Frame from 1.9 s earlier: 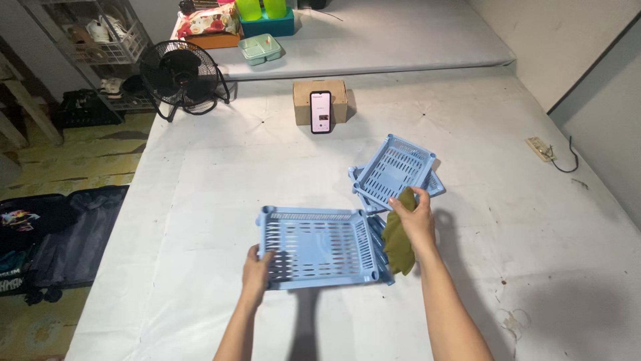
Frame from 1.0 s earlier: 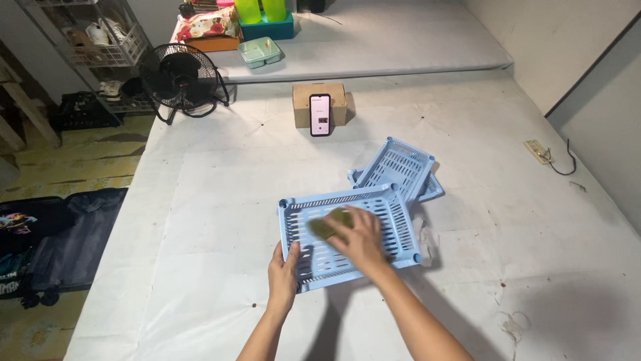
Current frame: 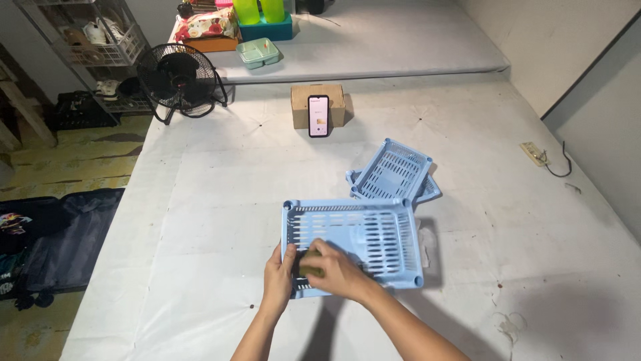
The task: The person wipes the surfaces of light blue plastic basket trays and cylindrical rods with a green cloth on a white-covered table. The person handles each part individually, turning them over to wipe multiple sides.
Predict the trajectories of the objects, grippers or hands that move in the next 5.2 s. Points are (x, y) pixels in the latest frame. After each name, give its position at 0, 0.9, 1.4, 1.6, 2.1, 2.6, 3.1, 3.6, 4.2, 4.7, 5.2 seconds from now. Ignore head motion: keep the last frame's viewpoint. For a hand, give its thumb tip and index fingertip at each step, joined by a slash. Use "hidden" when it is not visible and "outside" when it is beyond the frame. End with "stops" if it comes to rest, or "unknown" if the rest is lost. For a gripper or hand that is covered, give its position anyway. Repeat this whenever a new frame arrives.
light blue plastic basket tray: (351, 246) (350, 250) (355, 255) (356, 256) (343, 248) (346, 242) (325, 237) (346, 246) (293, 240) (277, 227) (275, 227)
olive green cloth: (311, 265) (355, 235) (334, 231) (328, 237) (363, 232) (303, 249) (344, 251) (315, 242) (330, 217) (328, 231) (325, 233)
left hand: (292, 245)/(300, 241) (302, 250)/(299, 236) (308, 253)/(305, 244) (312, 255)/(307, 243) (300, 250)/(292, 237) (287, 244)/(292, 236) (269, 239)/(274, 231) (286, 244)/(292, 239) (239, 255)/(246, 249) (230, 247)/(244, 246) (229, 245)/(237, 244)
right hand: (311, 276)/(302, 268) (352, 213)/(354, 199) (328, 223)/(333, 200) (322, 227)/(325, 203) (368, 212)/(386, 196) (304, 261)/(300, 241) (354, 255)/(335, 257) (317, 256)/(306, 241) (329, 218)/(330, 204) (328, 219)/(333, 208) (325, 220)/(329, 210)

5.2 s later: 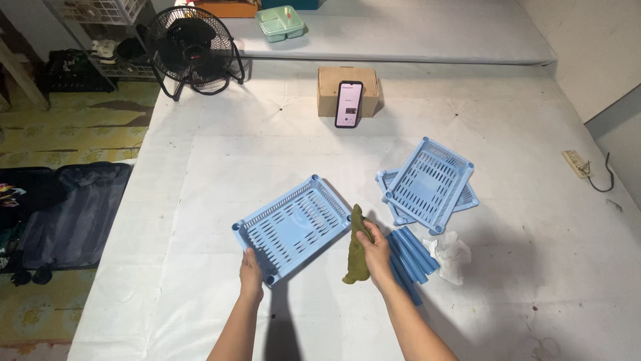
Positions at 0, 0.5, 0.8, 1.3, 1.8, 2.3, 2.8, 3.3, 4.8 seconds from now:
olive green cloth: (357, 247) (369, 252) (389, 267) (429, 284) (431, 283) (435, 283) (432, 275) (415, 264) (415, 271)
blue plastic rod: (405, 281) (405, 281) (405, 281) (405, 281) (398, 277) (394, 275) (399, 255) (404, 282) (403, 298)
left hand: (249, 248)/(254, 246) (259, 250)/(248, 239) (311, 256)/(309, 241) (363, 272)/(362, 262) (397, 290)/(383, 289) (398, 289)/(383, 285) (386, 266)/(383, 266) (388, 280)/(395, 280) (382, 291)/(401, 286)
right hand: (358, 233)/(362, 221) (369, 239)/(372, 228) (392, 252)/(394, 240) (432, 269)/(433, 257) (434, 267)/(433, 255) (436, 267)/(434, 256) (435, 263)/(432, 249) (413, 261)/(412, 245) (415, 266)/(419, 250)

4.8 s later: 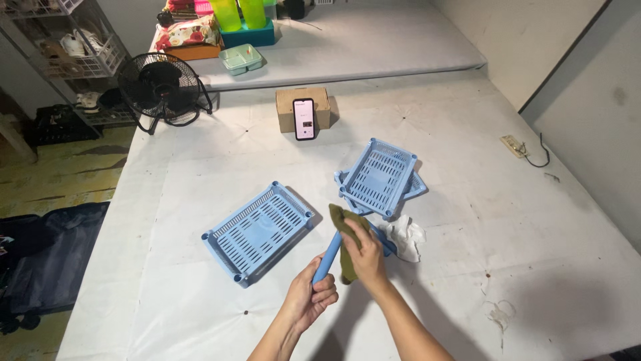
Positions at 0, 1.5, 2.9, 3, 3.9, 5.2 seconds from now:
olive green cloth: (347, 239) (339, 250) (353, 251) (348, 247) (355, 252) (330, 247)
blue plastic rod: (327, 257) (323, 257) (336, 259) (333, 261) (321, 242) (318, 271)
left hand: (316, 259)/(334, 252) (324, 268)/(317, 256) (333, 273)/(325, 267) (333, 271)/(325, 263) (317, 252)/(313, 239) (311, 253)/(322, 248)
right hand: (346, 235)/(348, 220) (334, 249)/(335, 234) (349, 226)/(352, 225) (341, 237)/(345, 232) (351, 230)/(349, 222) (324, 251)/(319, 234)

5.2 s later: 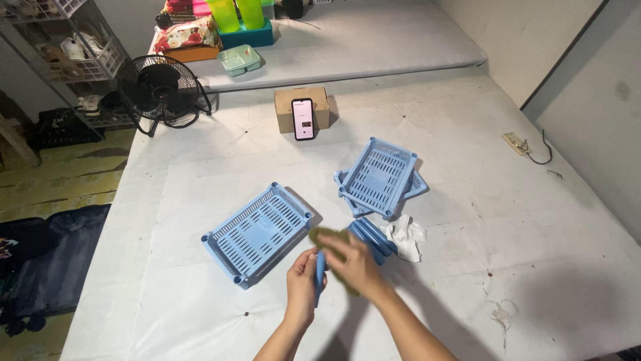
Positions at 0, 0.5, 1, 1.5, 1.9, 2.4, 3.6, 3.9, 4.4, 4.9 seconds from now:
olive green cloth: (332, 249) (329, 253) (334, 245) (343, 243) (347, 234) (341, 241) (353, 236) (334, 252) (335, 254) (359, 246)
blue plastic rod: (319, 273) (318, 267) (321, 268) (325, 257) (327, 255) (324, 261) (325, 248) (323, 245) (323, 245) (308, 234)
left hand: (312, 255)/(323, 250) (312, 255)/(322, 250) (322, 255)/(324, 247) (314, 251)/(327, 249) (316, 252)/(330, 254) (313, 253)/(328, 249) (326, 264)/(320, 241) (321, 261)/(316, 247) (322, 261)/(316, 247) (313, 249)/(303, 238)
right hand: (325, 252)/(320, 235) (323, 258)/(318, 241) (330, 254)/(326, 237) (336, 241)/(340, 223) (339, 231)/(340, 217) (337, 245)/(335, 229) (346, 230)/(343, 212) (327, 255)/(320, 237) (329, 254)/(322, 236) (355, 229)/(362, 220)

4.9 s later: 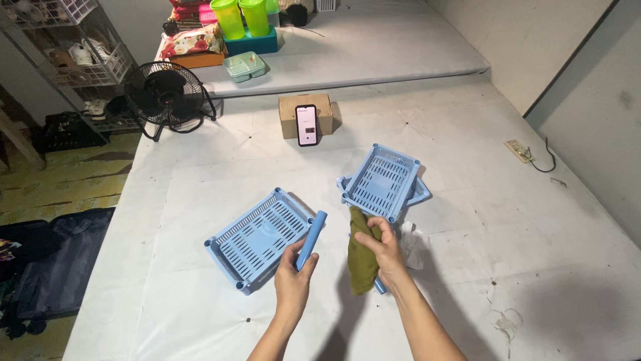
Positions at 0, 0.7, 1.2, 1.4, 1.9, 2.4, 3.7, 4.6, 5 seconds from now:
olive green cloth: (362, 253) (351, 251) (356, 245) (353, 244) (349, 240) (345, 242) (348, 228) (350, 236) (357, 238)
blue plastic rod: (311, 240) (307, 236) (312, 239) (325, 240) (338, 247) (335, 238) (332, 250) (337, 257) (345, 254)
left hand: (316, 255)/(306, 244) (312, 249)/(305, 239) (313, 250)/(308, 241) (324, 259)/(319, 240) (335, 269)/(328, 253) (326, 254)/(338, 262) (333, 261)/(321, 256) (335, 263)/(329, 260) (331, 265)/(344, 274)
right hand: (358, 235)/(365, 226) (360, 231)/(362, 228) (365, 229)/(363, 220) (365, 226)/(364, 220) (340, 243)/(340, 232) (346, 235)/(338, 232) (353, 243)/(342, 217) (346, 232)/(346, 231) (356, 221)/(354, 212)

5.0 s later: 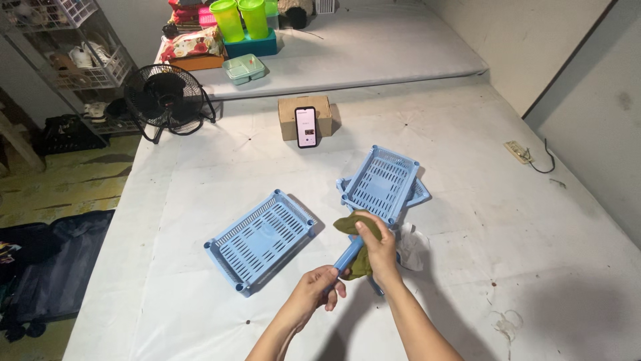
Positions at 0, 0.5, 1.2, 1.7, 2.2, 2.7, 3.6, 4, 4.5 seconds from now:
olive green cloth: (359, 241) (337, 240) (337, 243) (334, 251) (344, 248) (356, 245) (334, 251) (334, 238) (345, 228)
blue plastic rod: (347, 257) (327, 250) (326, 257) (331, 250) (335, 253) (345, 260) (327, 254) (320, 257) (319, 254)
left hand: (333, 268)/(346, 277) (328, 262)/(326, 253) (329, 265)/(323, 259) (328, 266)/(324, 261) (334, 266)/(334, 262) (336, 266)/(348, 270) (312, 258)/(327, 263) (305, 261)/(320, 261) (317, 266)/(316, 250)
right hand: (358, 224)/(356, 214) (331, 257)/(326, 240) (334, 255)/(330, 241) (332, 268)/(329, 251) (340, 261)/(337, 246) (351, 257)/(347, 242) (334, 265)/(328, 248) (330, 254)/(326, 236) (337, 243)/(335, 228)

